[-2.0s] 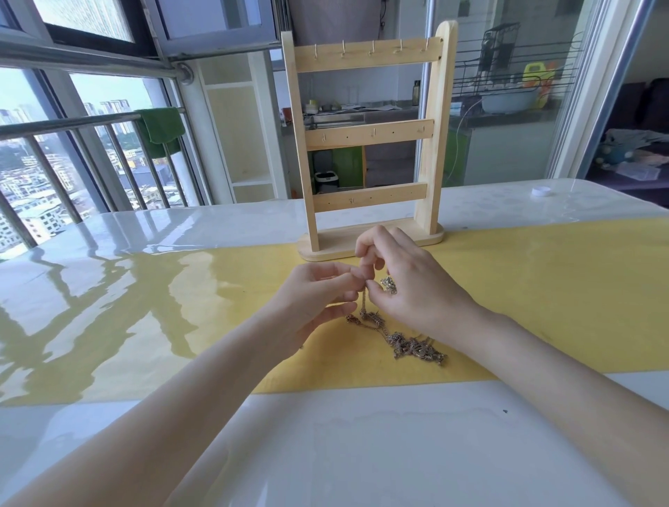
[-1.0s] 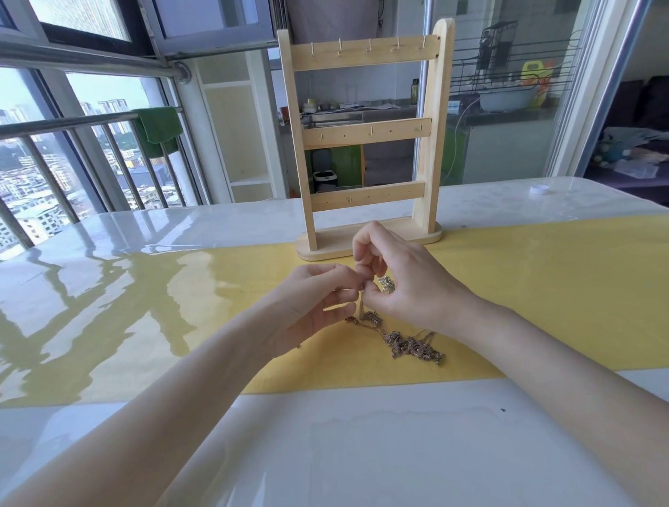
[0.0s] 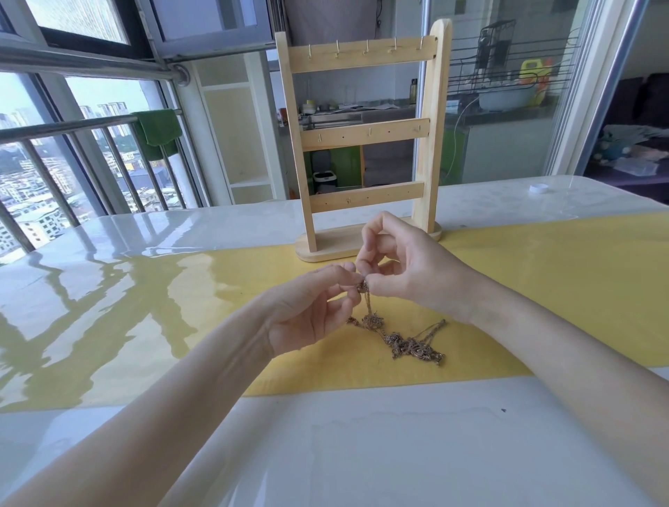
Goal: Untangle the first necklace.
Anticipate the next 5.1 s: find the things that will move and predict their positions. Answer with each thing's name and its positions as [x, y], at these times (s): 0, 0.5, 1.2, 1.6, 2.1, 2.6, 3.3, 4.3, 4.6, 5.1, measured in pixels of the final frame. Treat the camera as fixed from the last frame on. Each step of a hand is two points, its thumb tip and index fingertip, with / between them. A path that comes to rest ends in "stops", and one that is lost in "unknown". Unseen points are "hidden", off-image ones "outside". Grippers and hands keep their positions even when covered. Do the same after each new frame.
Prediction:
left hand: [371, 279]/[366, 269] [366, 296]/[372, 301] [365, 291]/[369, 300] [363, 283]/[371, 295] [357, 272]/[362, 281] [370, 273]/[360, 262] [365, 284]/[364, 284] [369, 288]/[366, 288] [363, 297]/[371, 295] [373, 290]/[372, 296]
right hand: [361, 280]/[366, 251] [363, 294]/[361, 272] [363, 287]/[369, 261] [366, 280]/[370, 256] [363, 276]/[373, 254] [367, 268]/[364, 257] [367, 282]/[361, 278] [370, 289]/[373, 290] [367, 295]/[374, 299] [369, 292]/[373, 295]

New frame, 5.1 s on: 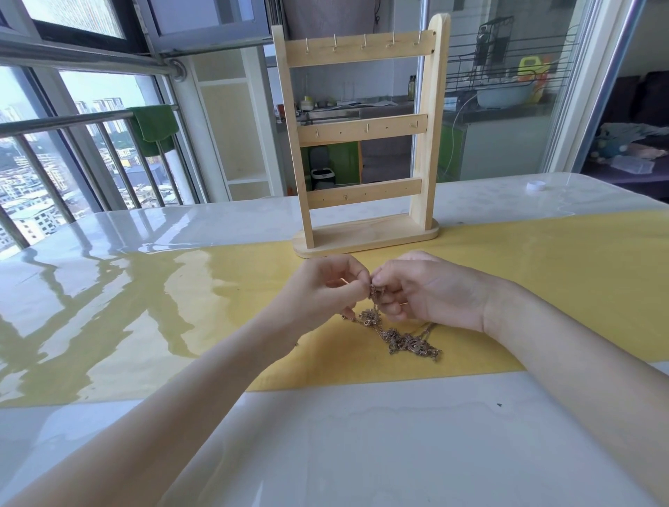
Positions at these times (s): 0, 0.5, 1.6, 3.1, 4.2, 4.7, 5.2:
left hand: [370, 286]/[369, 292] [361, 269]/[359, 270] [368, 274]/[362, 255] [360, 288]/[354, 276] [367, 290]/[365, 286] [356, 282]/[362, 282] [379, 273]/[376, 278]
right hand: [366, 288]/[369, 291] [368, 270]/[375, 279] [365, 273]/[368, 255] [360, 286]/[371, 260] [366, 280]/[371, 257] [363, 270]/[379, 248] [364, 257]/[387, 238]

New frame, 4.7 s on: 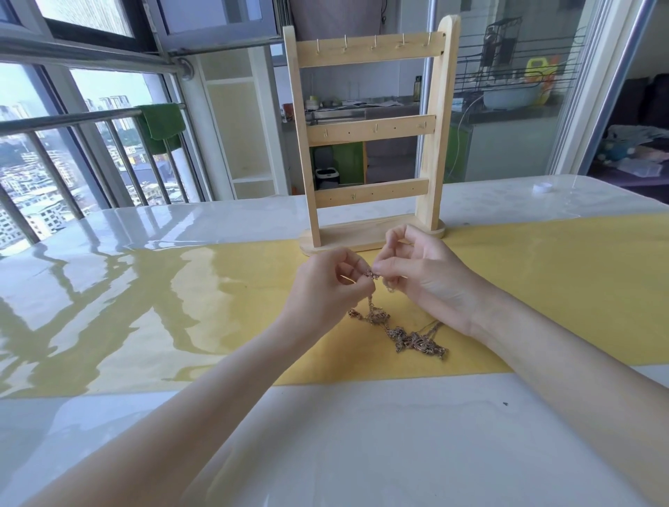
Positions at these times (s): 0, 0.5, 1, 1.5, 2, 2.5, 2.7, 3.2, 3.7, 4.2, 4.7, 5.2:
thin chain necklace with pendant: [371, 293] [381, 291] [361, 289] [364, 277] [361, 301] [367, 277] [360, 272] [349, 278] [348, 272] [358, 276] [380, 274] [362, 297]
left hand: [363, 281]/[370, 280] [386, 272]/[384, 277] [362, 268]/[358, 269] [359, 272]/[352, 277] [376, 271]/[369, 282] [362, 272]/[359, 278] [356, 261]/[356, 265] [341, 271]/[341, 273] [355, 275]/[358, 278] [363, 291]/[364, 271] [378, 273]/[379, 262] [373, 271]/[374, 271]
right hand: [370, 268]/[387, 247] [372, 256]/[395, 238] [369, 276]/[371, 262] [379, 266]/[379, 271] [372, 270]/[393, 260] [384, 255]/[398, 249] [373, 270]/[377, 268] [369, 284]/[366, 289] [361, 265]/[344, 239] [370, 248]/[375, 249] [375, 249]/[380, 247] [366, 257]/[370, 256]

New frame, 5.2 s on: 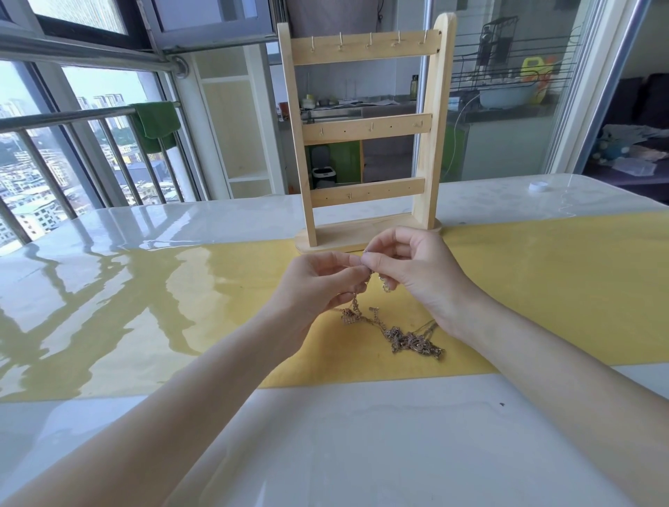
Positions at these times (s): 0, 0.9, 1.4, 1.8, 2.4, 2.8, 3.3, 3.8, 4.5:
thin chain necklace with pendant: [358, 297] [365, 288] [370, 290] [364, 286] [362, 291] [371, 296] [367, 298] [374, 291] [364, 289]
left hand: [369, 271]/[370, 271] [354, 260]/[358, 266] [348, 258]/[350, 258] [340, 256]/[344, 257] [343, 262]/[345, 260] [369, 281]/[362, 270] [365, 281]/[358, 266] [360, 291]/[355, 282] [359, 270]/[354, 270]
right hand: [362, 257]/[365, 256] [369, 260]/[372, 255] [357, 273]/[360, 269] [364, 273]/[366, 270] [357, 287]/[368, 263] [364, 280]/[381, 261] [360, 289]/[367, 267] [370, 278]/[380, 257] [366, 287]/[361, 289]

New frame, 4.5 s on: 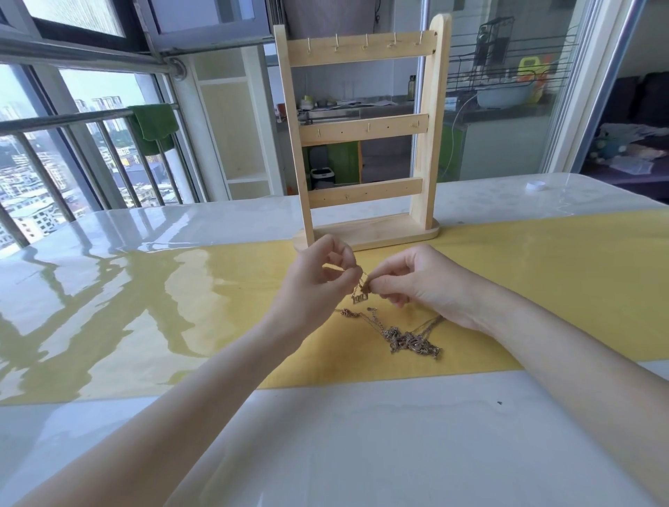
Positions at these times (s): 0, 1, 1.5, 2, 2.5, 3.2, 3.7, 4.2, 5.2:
left hand: [357, 270]/[351, 270] [357, 264]/[361, 266] [358, 268]/[361, 268] [348, 264]/[344, 265] [348, 264]/[345, 264] [357, 286]/[352, 268] [365, 276]/[363, 272] [356, 272]/[362, 283] [360, 269]/[366, 272]
right hand: [364, 287]/[359, 290] [359, 289]/[369, 273] [362, 279]/[372, 256] [371, 260]/[383, 245] [355, 275]/[355, 275] [367, 264]/[372, 269] [358, 270]/[358, 276] [355, 271]/[353, 282] [360, 269]/[366, 272]

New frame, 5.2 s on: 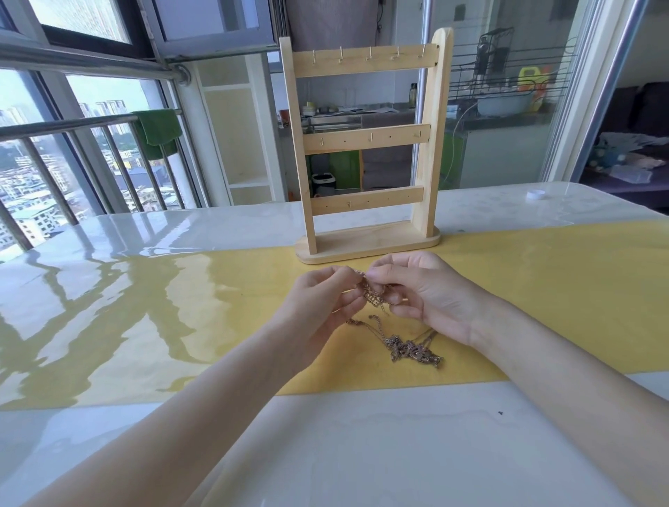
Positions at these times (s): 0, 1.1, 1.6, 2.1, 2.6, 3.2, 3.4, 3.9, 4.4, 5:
thin chain necklace with pendant: [371, 292] [366, 297] [378, 296] [375, 296] [365, 292] [370, 302] [363, 300] [360, 300] [356, 299] [362, 304]
left hand: [363, 277]/[368, 280] [360, 269]/[359, 274] [367, 278]/[367, 267] [375, 286]/[377, 289] [352, 270]/[345, 272] [378, 289]/[376, 296] [366, 280]/[365, 288] [355, 272]/[357, 282] [363, 280]/[366, 288] [364, 287]/[366, 292]
right hand: [362, 277]/[369, 280] [359, 293]/[361, 296] [364, 268]/[372, 271] [372, 271]/[379, 278] [368, 268]/[371, 277] [378, 268]/[386, 274] [373, 272]/[381, 268] [359, 280]/[356, 284] [363, 276]/[361, 281] [359, 288]/[362, 290]

